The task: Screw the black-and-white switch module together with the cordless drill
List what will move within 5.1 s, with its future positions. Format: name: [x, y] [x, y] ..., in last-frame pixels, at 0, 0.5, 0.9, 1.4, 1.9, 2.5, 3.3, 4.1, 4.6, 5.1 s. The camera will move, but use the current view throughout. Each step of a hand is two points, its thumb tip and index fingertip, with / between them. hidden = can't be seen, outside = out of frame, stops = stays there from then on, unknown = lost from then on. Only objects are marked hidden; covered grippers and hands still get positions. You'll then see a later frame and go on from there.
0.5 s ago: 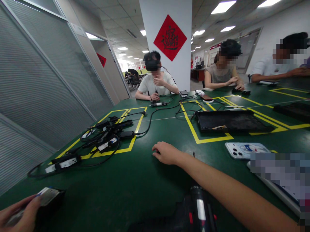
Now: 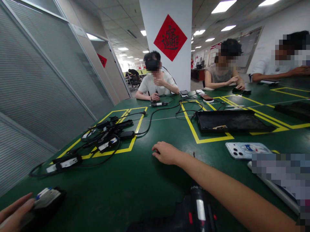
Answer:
black-and-white switch module: hidden [97, 178] [153, 151] [165, 144] [165, 144] [168, 145] stops
black cordless drill: [195, 213] [195, 213] [195, 213] [195, 213] [195, 213] [195, 213] [195, 213] [195, 213] [199, 216] [187, 163]
right hand: [153, 154]/[153, 151] [152, 153]/[152, 151] [155, 139]/[155, 141] [165, 139]/[162, 139] [164, 139]/[161, 139] [169, 146]/[164, 139] [170, 145]/[166, 139] [193, 121]/[189, 124] [199, 133]/[198, 133] [191, 216]/[184, 181]

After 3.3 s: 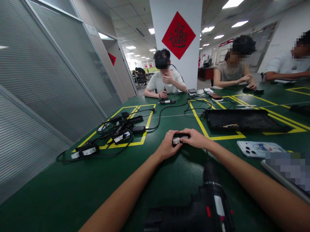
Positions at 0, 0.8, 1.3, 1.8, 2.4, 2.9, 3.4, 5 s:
black cordless drill: [213, 204] [213, 204] [212, 204] [204, 153] [242, 165] [243, 154] hidden [227, 163]
left hand: [182, 142]/[182, 133] [198, 219]/[200, 182] outside/[198, 191] [199, 176]/[187, 149] [227, 196]/[220, 162] [192, 180]/[197, 166] [178, 143]/[177, 134] [181, 147]/[180, 134]
right hand: [181, 139]/[177, 134] [204, 117]/[199, 121] [210, 130]/[208, 130] [209, 199]/[200, 170] [221, 181]/[219, 157] [226, 163]/[219, 165] unknown

